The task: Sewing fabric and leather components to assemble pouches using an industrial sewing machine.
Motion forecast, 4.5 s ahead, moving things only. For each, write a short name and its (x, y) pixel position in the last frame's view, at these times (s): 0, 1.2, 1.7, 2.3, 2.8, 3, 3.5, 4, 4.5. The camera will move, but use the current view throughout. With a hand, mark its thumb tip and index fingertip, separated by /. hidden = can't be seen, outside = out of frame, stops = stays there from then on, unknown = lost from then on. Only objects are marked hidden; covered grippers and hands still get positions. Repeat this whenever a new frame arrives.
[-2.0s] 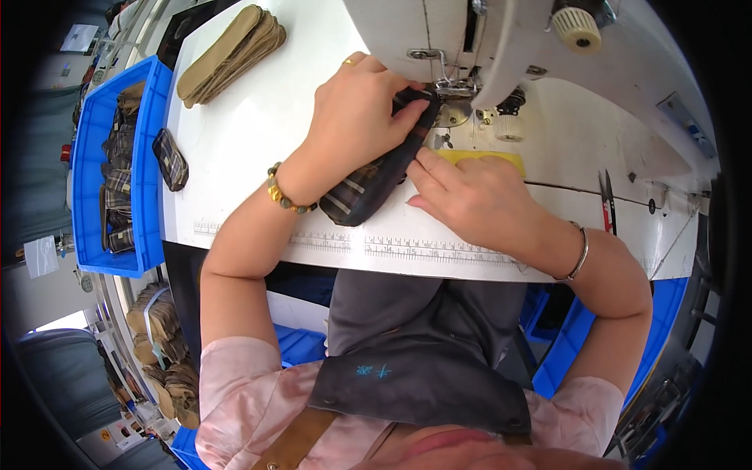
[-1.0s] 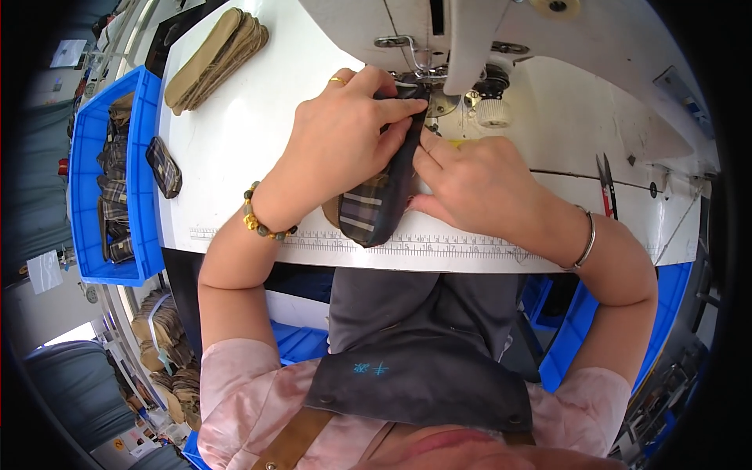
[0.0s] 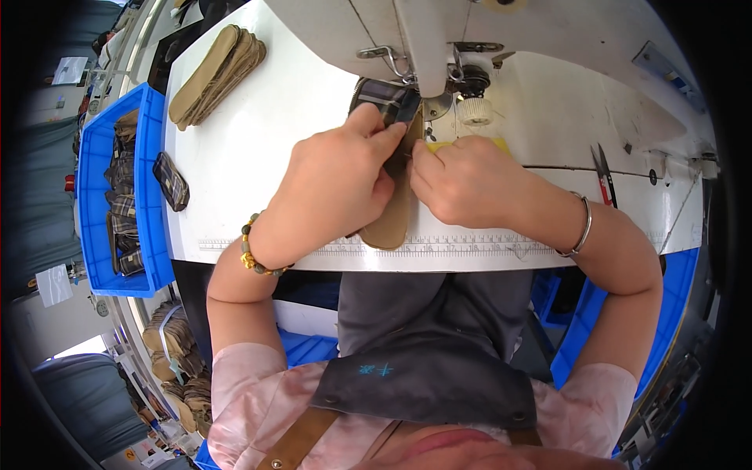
dark plaid zippered pouch with tan lining: (391, 159) (385, 141) (389, 144) (388, 123) (390, 121) (392, 118) (389, 101) stops
left hand: (374, 172)/(397, 127) (378, 192)/(407, 147) (400, 193)/(420, 153) (387, 175)/(410, 142) (407, 170)/(418, 147) (407, 171)/(419, 145) (388, 154)/(410, 119) (387, 160)/(416, 132) (411, 164)/(419, 141)
right hand: (429, 184)/(436, 174) (442, 219)/(436, 189) (440, 222)/(433, 192) (442, 201)/(437, 174) (440, 207)/(435, 180) (442, 201)/(438, 176) (443, 166)/(432, 147) (448, 190)/(443, 177) (441, 194)/(439, 184)

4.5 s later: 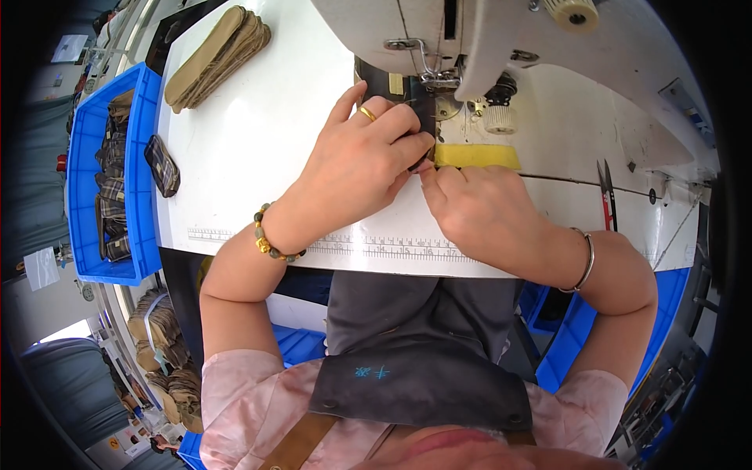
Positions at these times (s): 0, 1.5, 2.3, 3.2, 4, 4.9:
dark plaid zippered pouch with tan lining: (399, 96) (403, 77) (401, 80) (410, 89) (401, 82) (389, 88)
left hand: (415, 164)/(424, 142) (391, 107)/(400, 94) (415, 126)/(423, 110) (408, 126)/(415, 115) (410, 115)/(416, 103) (417, 92)/(415, 80)
right hand: (442, 197)/(441, 186) (432, 117)/(452, 118) (445, 132)/(444, 128) (450, 166)/(444, 144) (457, 147)/(454, 139) (452, 131)/(427, 106)

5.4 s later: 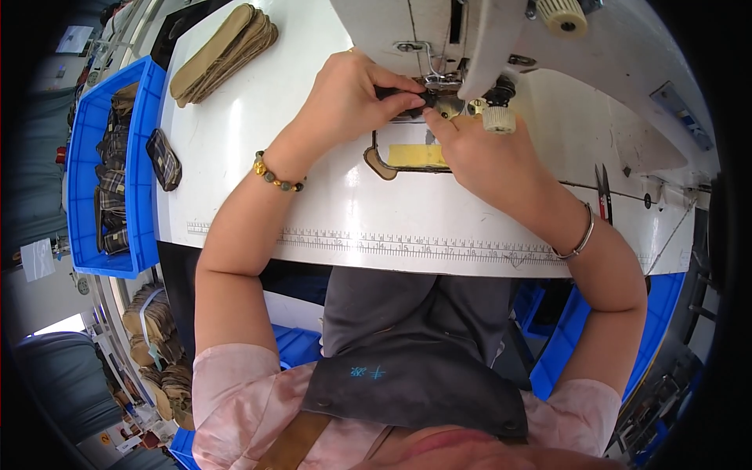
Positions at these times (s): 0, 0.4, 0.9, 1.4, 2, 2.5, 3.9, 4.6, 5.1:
dark plaid zippered pouch with tan lining: (388, 89) (386, 88) (376, 76) (357, 86) (358, 96) (354, 101) (353, 106) (359, 121) (358, 114)
left hand: (414, 99)/(415, 87) (414, 98)/(414, 84) (418, 97)/(414, 87) (417, 99)/(406, 91) (416, 100)/(399, 92) (414, 93)/(396, 87) (385, 101)/(407, 94) (402, 131)/(408, 111) (386, 119)/(421, 109)
right hand: (455, 141)/(431, 111) (458, 140)/(433, 108) (454, 134)/(445, 119) (453, 151)/(450, 140) (448, 154)/(435, 130) (447, 151)/(440, 134) (444, 142)/(433, 128) (439, 155)/(433, 147) (441, 155)/(432, 136)

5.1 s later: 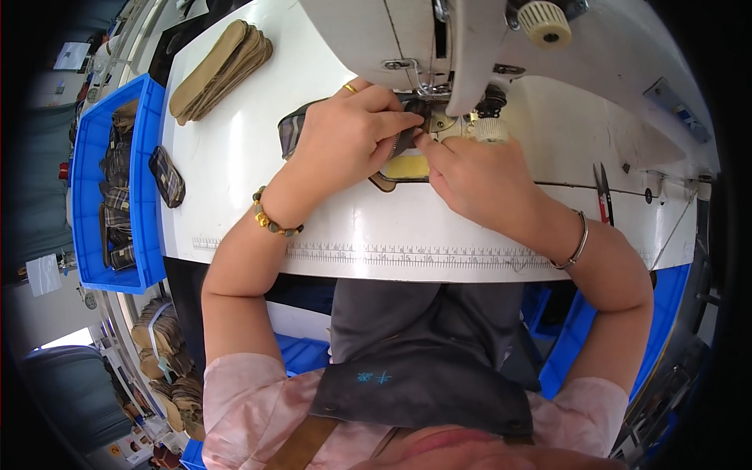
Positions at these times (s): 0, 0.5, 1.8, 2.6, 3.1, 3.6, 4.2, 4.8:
dark plaid zippered pouch with tan lining: (355, 127) (355, 128) (357, 138) (365, 148) (365, 155) (370, 163) (376, 167) (380, 166)
right hand: (440, 164)/(430, 145) (441, 171)/(426, 146) (444, 153)/(437, 148) (445, 151)/(434, 139) (446, 152)/(439, 143) (448, 146)/(442, 138) (446, 158)/(434, 147) (447, 156)/(443, 154)

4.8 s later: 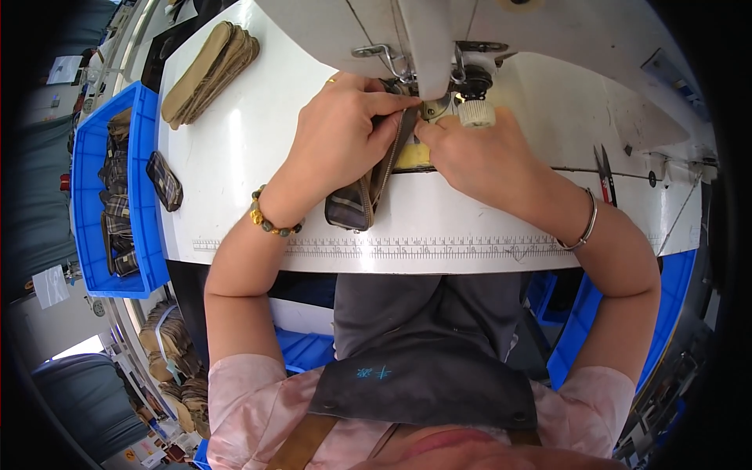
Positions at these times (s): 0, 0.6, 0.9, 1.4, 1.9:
dark plaid zippered pouch with tan lining: (372, 157) (390, 164) (389, 164) (379, 161) (393, 164)
left hand: (387, 115)/(400, 98) (375, 131)/(382, 116) (393, 139)/(408, 118) (378, 130)/(399, 113) (391, 149)/(416, 130)
right hand: (441, 143)/(437, 142) (436, 138)/(444, 139) (432, 151)/(435, 146) (422, 195)/(429, 176) (439, 202)/(430, 172)

